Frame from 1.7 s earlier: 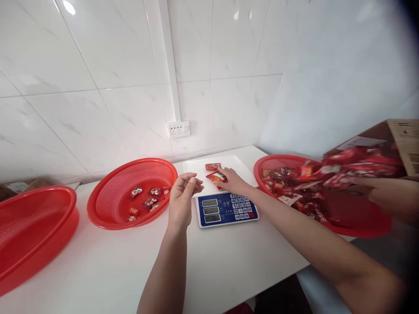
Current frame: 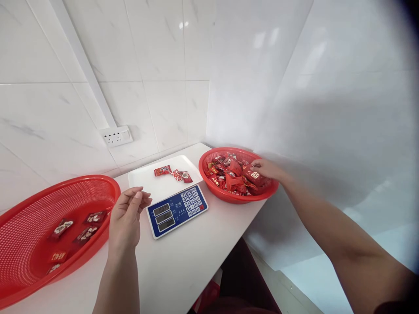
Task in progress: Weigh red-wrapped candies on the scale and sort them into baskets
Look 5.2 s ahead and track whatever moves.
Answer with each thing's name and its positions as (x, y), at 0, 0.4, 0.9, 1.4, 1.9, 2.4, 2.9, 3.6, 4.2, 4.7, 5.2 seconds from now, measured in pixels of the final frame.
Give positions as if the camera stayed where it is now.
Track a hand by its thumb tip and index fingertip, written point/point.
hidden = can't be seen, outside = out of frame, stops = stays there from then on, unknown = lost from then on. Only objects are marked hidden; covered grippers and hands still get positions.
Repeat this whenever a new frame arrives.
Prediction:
red and white patterned packet: (182, 176) (182, 176) (182, 176) (182, 176) (182, 176) (186, 179) (173, 179) stops
white packet with red characters: (252, 169) (242, 155) (163, 190) (160, 187) (160, 187) (156, 185) (153, 183) (159, 186) stops
small orange candy: hidden hidden hidden hidden (138, 198) (148, 188) stops
left hand: (141, 191)/(141, 189) (141, 192)/(142, 190) (136, 195)/(139, 192) (144, 197)/(144, 190) (142, 200)/(142, 192) (189, 178)/(178, 167) (177, 185)/(174, 174) (179, 264)/(184, 257) (175, 270)/(181, 263) (183, 253)/(188, 248) (195, 238)/(200, 233)
right hand: (250, 169)/(251, 171) (244, 155)/(247, 157) (169, 183)/(162, 183) (206, 221)/(203, 222) (210, 230)/(206, 229) (213, 229)/(208, 230) (214, 228)/(209, 228) (212, 227)/(208, 225) (210, 230)/(207, 228) (236, 178)/(230, 173) (246, 176)/(238, 167)

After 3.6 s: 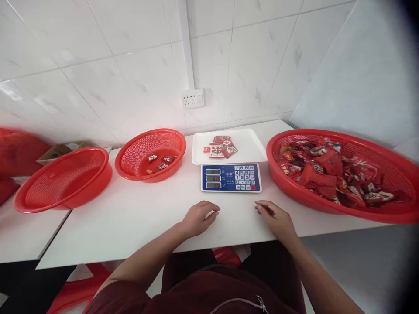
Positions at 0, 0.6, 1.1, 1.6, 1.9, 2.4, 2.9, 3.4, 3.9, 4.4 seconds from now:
red candy packet: hidden hidden hidden hidden hidden hidden hidden (262, 151) (241, 156) (241, 141)
left hand: (216, 213)/(221, 212) (212, 216)/(218, 214) (222, 208)/(228, 207) (238, 203)/(244, 202) (239, 202)/(245, 202) (227, 198)/(232, 198) (227, 201)/(233, 199) (224, 204)/(230, 202) (214, 206)/(221, 204) (222, 211)/(227, 209)
right hand: (258, 206)/(254, 203) (255, 208)/(252, 205) (326, 168)/(317, 159) (347, 173)/(336, 157) (290, 163)/(279, 157) (315, 161)/(304, 150) unknown

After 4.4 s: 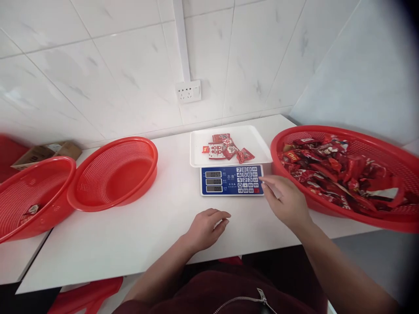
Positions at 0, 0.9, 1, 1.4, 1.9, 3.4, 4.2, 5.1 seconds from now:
red candy packet: (245, 155) (245, 155) (245, 155) (245, 155) (245, 155) (245, 155) (245, 155) (255, 140)
red plastic basket: (114, 174) (114, 174) (114, 174) (114, 174) (139, 163) (136, 159) stops
left hand: (225, 221)/(230, 217) (218, 218)/(225, 214) (217, 215)/(224, 213) (162, 179)/(157, 168) (176, 170)/(170, 161) (172, 140)/(177, 127) (226, 145)/(227, 142) (253, 146)/(251, 135)
right hand: (262, 184)/(255, 178) (241, 159)/(236, 152) (244, 175)/(238, 170) (242, 217)/(235, 213) (244, 219)/(236, 215) (244, 216)/(236, 214) stops

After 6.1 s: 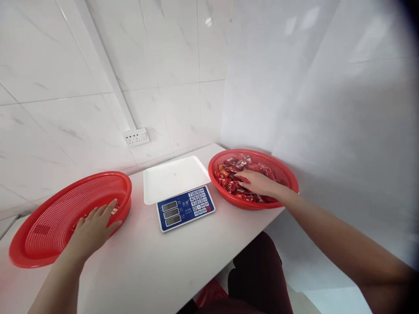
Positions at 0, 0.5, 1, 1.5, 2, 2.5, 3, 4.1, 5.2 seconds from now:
red packet with white circle: hidden hidden hidden (248, 174) (213, 170) (164, 187) (142, 181) (142, 181) (152, 178)
red, yellow and black packet: hidden hidden hidden (238, 168) (205, 168) (166, 180) stops
small red sachet: hidden hidden hidden (232, 156) (197, 148) (167, 160) (177, 167) (179, 180) (183, 177)
small red and gold candy: hidden hidden hidden hidden (203, 145) (170, 159) (184, 163) hidden (203, 168)
left hand: (123, 214)/(122, 197) (179, 197)/(177, 182) (177, 203)/(178, 191) (175, 200)/(176, 190) (178, 197)/(174, 183) (165, 190)/(154, 181) (140, 187)/(135, 178) (135, 188)/(133, 179) (173, 185)/(168, 173)
right hand: (240, 182)/(232, 178) (234, 185)/(221, 174) (232, 183)/(222, 176) (233, 159)/(235, 156) (198, 154)/(203, 152) (165, 165)/(172, 163) (180, 169)/(181, 168) (179, 184)/(176, 180) (203, 174)/(197, 167)

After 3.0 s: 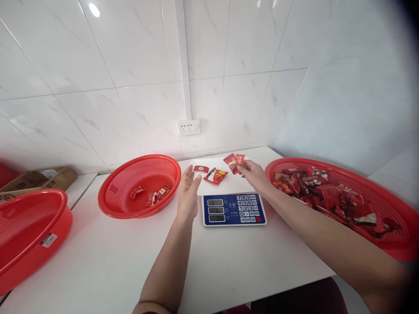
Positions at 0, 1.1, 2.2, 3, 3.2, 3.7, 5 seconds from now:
small red sachet: (231, 163) (229, 177) (233, 175) stops
small red and gold candy: (240, 160) hidden (265, 170) hidden hidden hidden hidden
left hand: (199, 175)/(193, 164) (198, 175)/(194, 165) (225, 180)/(219, 167) (257, 260)/(255, 256) (256, 261)/(256, 256) (255, 260)/(255, 254) (259, 266)/(256, 259)
right hand: (235, 165)/(235, 165) (228, 181)/(225, 176) (264, 177)/(256, 167) (326, 199)/(309, 190) (337, 186)/(331, 171) (315, 217)/(287, 195) (239, 175)/(241, 179)

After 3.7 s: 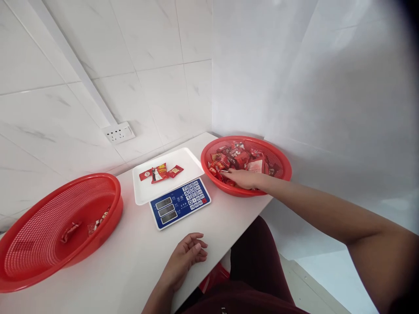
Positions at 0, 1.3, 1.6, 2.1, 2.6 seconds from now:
red packet with white dots: hidden (178, 178) (160, 185) stops
small orange-red candy: hidden (180, 168) (178, 164) (201, 212) (196, 237)
left hand: (200, 243)/(203, 236) (201, 247)/(203, 240) (202, 250)/(205, 243) (199, 247)/(204, 243) (191, 240)/(192, 243)
right hand: (238, 183)/(220, 173) (173, 173)/(177, 175) (169, 171)/(173, 170) (197, 210)/(194, 213) (192, 242)/(194, 244)

